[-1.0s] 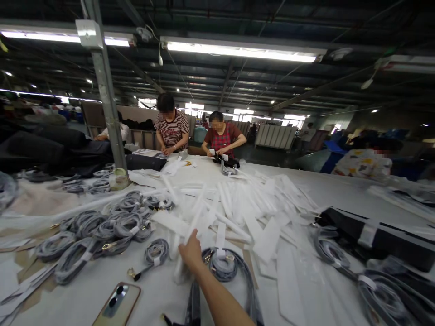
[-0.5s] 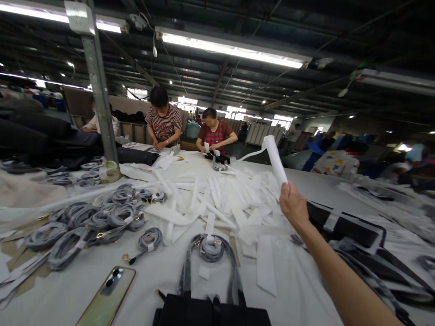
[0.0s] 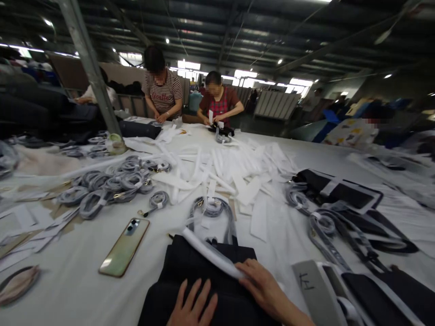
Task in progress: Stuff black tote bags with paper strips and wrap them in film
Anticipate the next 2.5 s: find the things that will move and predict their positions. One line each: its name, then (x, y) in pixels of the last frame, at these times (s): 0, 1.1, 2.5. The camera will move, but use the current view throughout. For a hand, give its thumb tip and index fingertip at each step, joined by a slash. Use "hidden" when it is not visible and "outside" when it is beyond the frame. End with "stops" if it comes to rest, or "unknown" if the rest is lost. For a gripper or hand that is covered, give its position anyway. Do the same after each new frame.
black tote bag: (200, 288) (212, 300) (204, 310)
long white foam strip: (211, 253) (221, 294) hidden
left hand: (206, 321)/(219, 297) outside/(209, 296) (208, 311)/(202, 295)
right hand: (241, 278)/(234, 268) (235, 296)/(223, 303) (259, 301)/(252, 285)

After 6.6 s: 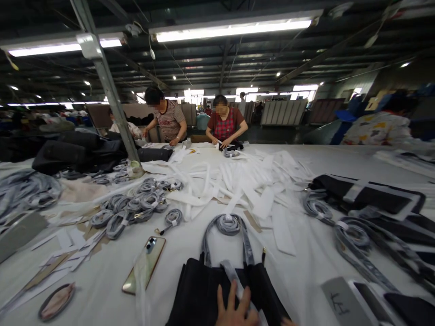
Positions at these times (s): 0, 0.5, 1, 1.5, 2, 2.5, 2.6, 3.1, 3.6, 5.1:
black tote bag: (224, 301) outside outside outside outside outside outside outside outside outside
left hand: outside/(261, 315) outside/(257, 311) (224, 316)/(238, 325) outside outside outside/(233, 303) outside/(239, 315) outside/(171, 294) outside outside

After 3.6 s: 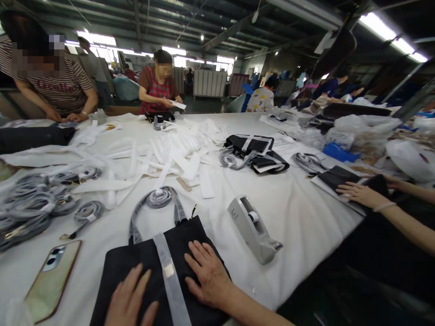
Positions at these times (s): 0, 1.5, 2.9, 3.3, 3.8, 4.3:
black tote bag: (163, 283) (179, 265) (187, 264) (191, 262) (187, 269) (178, 279)
left hand: (160, 297)/(164, 269) (202, 265)/(199, 259) (205, 242)/(204, 244) (197, 262)/(197, 264) (204, 266)/(196, 263) (186, 267)/(185, 270)
right hand: (191, 277)/(186, 257) (233, 258)/(229, 258) (225, 309)/(217, 284) (229, 294)/(225, 262) (214, 310)/(209, 280) (212, 314)/(213, 277)

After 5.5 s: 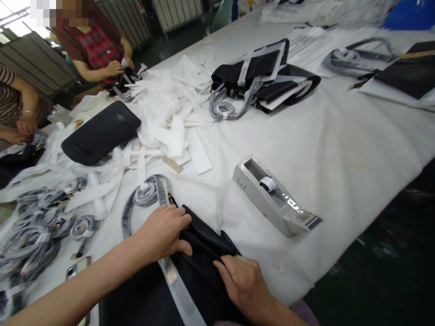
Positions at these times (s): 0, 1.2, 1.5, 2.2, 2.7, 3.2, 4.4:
black tote bag: (173, 281) (179, 263) (178, 255) (193, 261) (188, 262) (184, 261) (165, 259)
left hand: (191, 246)/(183, 226) (188, 224)/(179, 208) (180, 224)/(181, 228) (196, 254)/(205, 226) (204, 256)/(199, 232) (199, 226)/(190, 223) (178, 227)/(175, 216)
right hand: (219, 261)/(222, 273) (226, 257)/(227, 270) (225, 262)/(224, 272) (254, 252)/(247, 249) (235, 257)/(220, 242) (223, 232)/(226, 243) unknown

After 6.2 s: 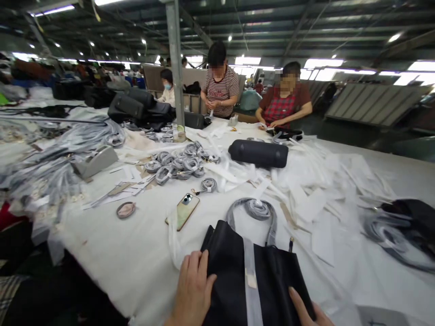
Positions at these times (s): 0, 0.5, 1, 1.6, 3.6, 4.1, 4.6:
black tote bag: (250, 285) (237, 282) (245, 290) (245, 290) (274, 261) (274, 261) (237, 282)
flat white foam strip: hidden hidden hidden hidden (313, 207) (343, 265) outside
left hand: (209, 273)/(209, 252) (210, 250)/(203, 247) (208, 250)/(204, 251) (251, 253)/(248, 230) unknown

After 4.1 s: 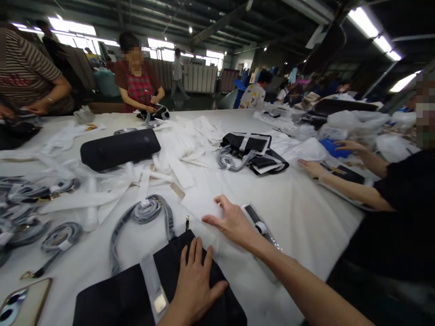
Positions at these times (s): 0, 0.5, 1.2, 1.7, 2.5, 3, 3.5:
black tote bag: (160, 294) (157, 305) (163, 306) (159, 296) (164, 294) (170, 291) (158, 302)
flat white foam strip: (203, 210) (235, 269) (200, 258) (205, 261) (199, 247) (195, 250) (211, 273)
left hand: (225, 282)/(213, 247) (209, 294)/(212, 263) (210, 286)/(208, 291) (210, 279)/(205, 272) (175, 252)/(187, 249) (191, 266)/(196, 248) (208, 291)/(202, 262)
right hand: (205, 216)/(213, 199) (246, 294)/(240, 282) (222, 292)/(224, 297) (225, 294)/(228, 300) (206, 259)/(206, 259) (204, 263)/(203, 266) (231, 282)/(225, 282)

